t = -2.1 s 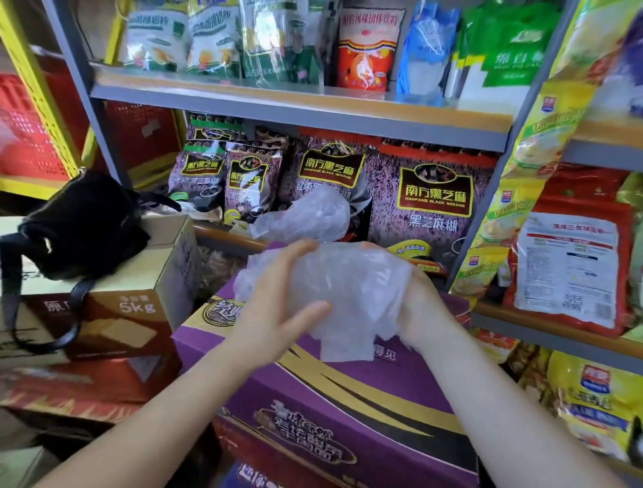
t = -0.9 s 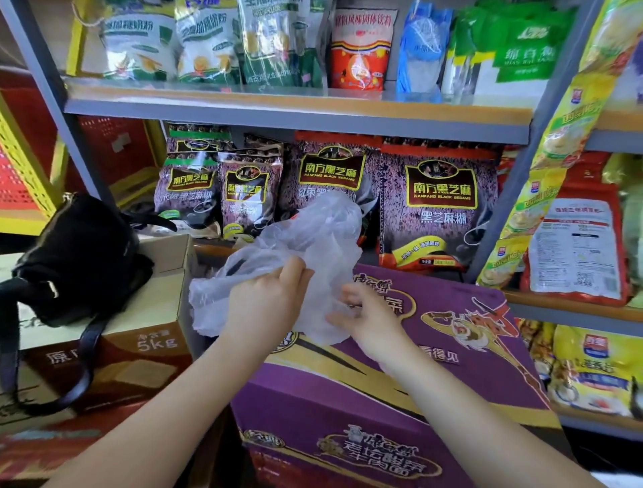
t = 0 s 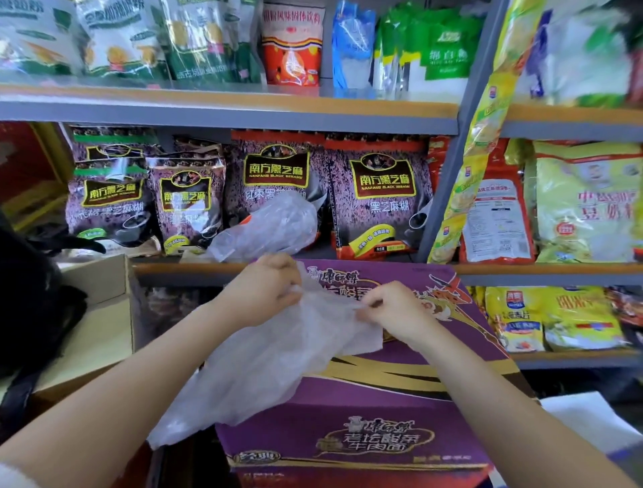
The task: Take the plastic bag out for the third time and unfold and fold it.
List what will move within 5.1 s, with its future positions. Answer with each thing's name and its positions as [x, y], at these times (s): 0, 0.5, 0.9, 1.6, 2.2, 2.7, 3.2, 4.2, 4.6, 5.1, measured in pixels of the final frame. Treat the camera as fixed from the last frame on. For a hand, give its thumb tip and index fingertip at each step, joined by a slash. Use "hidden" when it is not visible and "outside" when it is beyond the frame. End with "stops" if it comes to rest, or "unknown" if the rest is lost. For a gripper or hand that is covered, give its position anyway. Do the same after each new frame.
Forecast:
translucent white plastic bag: [273, 352] [357, 374] [356, 383] [354, 349] [333, 401] [288, 352] [292, 312] [343, 281] [337, 282] [329, 283]
left hand: [304, 291]/[297, 289] [273, 277]/[277, 288] [292, 267]/[279, 268] [282, 313]/[289, 292] [317, 295]/[302, 309] [233, 280]/[228, 303] [375, 367]/[360, 326] [296, 314]/[289, 297] [287, 320]/[280, 316] [205, 294]/[222, 282]
right hand: [357, 308]/[352, 314] [366, 298]/[364, 306] [289, 273]/[279, 275] [364, 230]/[369, 234] [309, 260]/[319, 271] [342, 315]/[349, 320] [376, 259]/[368, 262] [430, 285]/[434, 274] [346, 307]/[342, 298] [382, 313]/[367, 301]

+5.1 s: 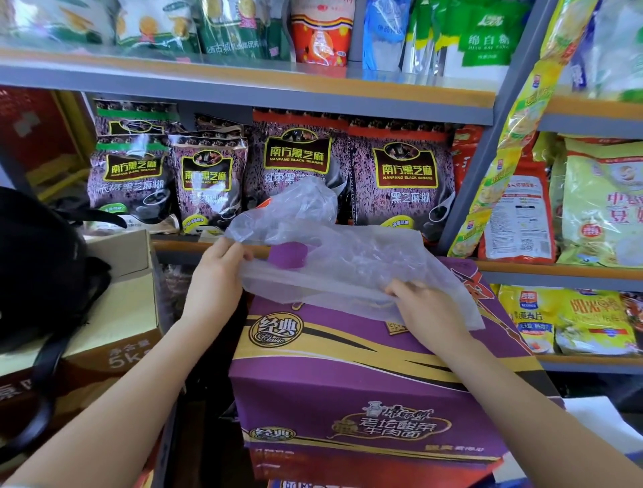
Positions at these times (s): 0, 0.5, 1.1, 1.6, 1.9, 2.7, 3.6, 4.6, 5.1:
translucent white plastic bag: [352, 270] [361, 295] [351, 348] [376, 349] [398, 298] [437, 292] [391, 292] [370, 284] [367, 282]
left hand: [229, 272]/[245, 261] [331, 328]/[345, 320] [351, 334]/[345, 313] outside/[413, 379] [398, 363]/[394, 359] [364, 284]/[350, 294] [281, 289]/[290, 287] [367, 323]/[348, 299] [362, 298]/[353, 297]
right hand: [402, 303]/[388, 290] [355, 325]/[342, 320] [370, 338]/[361, 343] [447, 290]/[441, 280] [463, 284]/[464, 278] [388, 323]/[405, 327] [336, 360]/[323, 323] [423, 326]/[414, 294] [456, 289]/[453, 284]

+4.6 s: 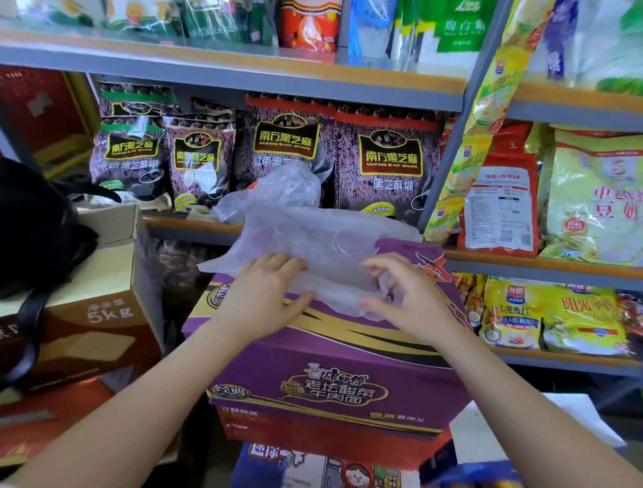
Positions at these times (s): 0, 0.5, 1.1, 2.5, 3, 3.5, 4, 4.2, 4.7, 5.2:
translucent white plastic bag: [316, 257] [322, 257] [326, 247] [363, 254] [359, 260] [352, 275] [346, 270] [338, 272] [325, 275] [327, 273]
left hand: [309, 291]/[300, 271] [314, 271]/[306, 270] [332, 263]/[326, 254] [318, 269]/[314, 249] [290, 260]/[282, 271] [270, 238]/[255, 232] [265, 228]/[262, 236] [256, 226]/[251, 234] [305, 284]/[293, 249] [306, 316]/[300, 253]
right hand: [357, 296]/[357, 269] [409, 269]/[407, 265] [420, 270]/[407, 260] [362, 282]/[354, 263] [360, 273]/[353, 280] [308, 277]/[309, 283] [285, 303]/[285, 303] [270, 302]/[272, 304] [314, 285]/[321, 258] [390, 279]/[395, 257]

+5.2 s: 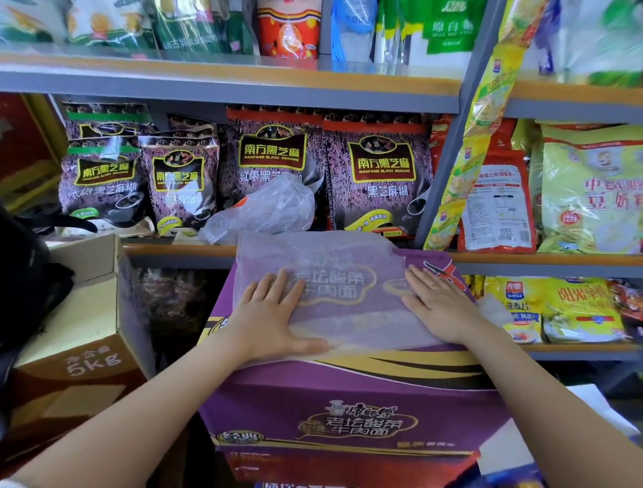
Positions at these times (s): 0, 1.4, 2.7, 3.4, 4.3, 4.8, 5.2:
translucent white plastic bag: [337, 294] [327, 335] [339, 346] [344, 323] [365, 334] [374, 326] [381, 324]
left hand: [325, 349]/[305, 274] [322, 259]/[310, 264] [316, 303]/[305, 272] [270, 384]/[309, 341] [277, 285]/[288, 299] [285, 275]/[274, 275] [332, 310]/[324, 287]
right hand: [403, 293]/[404, 268] [343, 267]/[368, 263] [371, 273]/[373, 248] [336, 310]/[335, 289] [370, 322]/[386, 318] [379, 295]/[395, 307] [382, 291]/[382, 297]

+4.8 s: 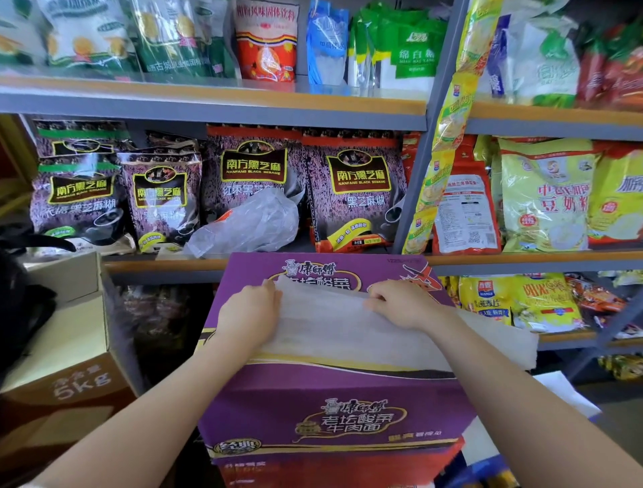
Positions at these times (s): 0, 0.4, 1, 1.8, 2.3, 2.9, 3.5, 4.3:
translucent white plastic bag: [362, 327] [368, 325] [361, 321] [356, 315] [360, 324] [358, 325] [437, 345] [357, 324]
left hand: [275, 284]/[265, 285] [324, 313]/[312, 293] [325, 308]/[317, 283] [340, 346]/[327, 283] [341, 351]/[328, 283] [452, 371]/[419, 323] [441, 348]/[433, 367] [356, 319]/[334, 290]
right hand: [365, 298]/[380, 308] [367, 294]/[367, 300] [368, 287]/[372, 289] [351, 292]/[351, 266] [397, 321]/[419, 288] [421, 309]/[425, 303] [488, 326]/[460, 331] [374, 288]/[375, 299]

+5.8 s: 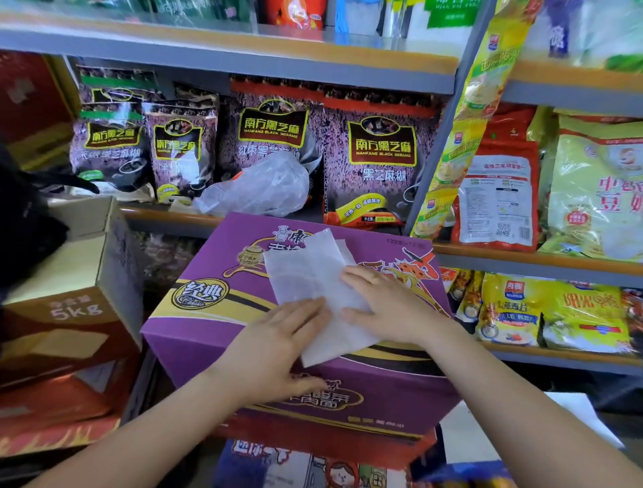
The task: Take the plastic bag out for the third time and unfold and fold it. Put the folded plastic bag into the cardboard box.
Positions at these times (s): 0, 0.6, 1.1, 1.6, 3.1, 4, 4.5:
translucent white plastic bag: [316, 295] [322, 294] [318, 286] [325, 290] [331, 321] [627, 376] [605, 386]
left hand: [329, 385]/[326, 317] [291, 282]/[293, 304] [285, 269]/[272, 272] [315, 308]/[307, 260] [318, 382]/[332, 300] [594, 385]/[613, 404] [483, 416]/[471, 404]
right hand: [337, 310]/[337, 270] [370, 281]/[332, 287] [338, 265]/[360, 281] [351, 274]/[359, 254] [327, 360]/[329, 289] [637, 387]/[609, 347] [621, 384]/[612, 377]

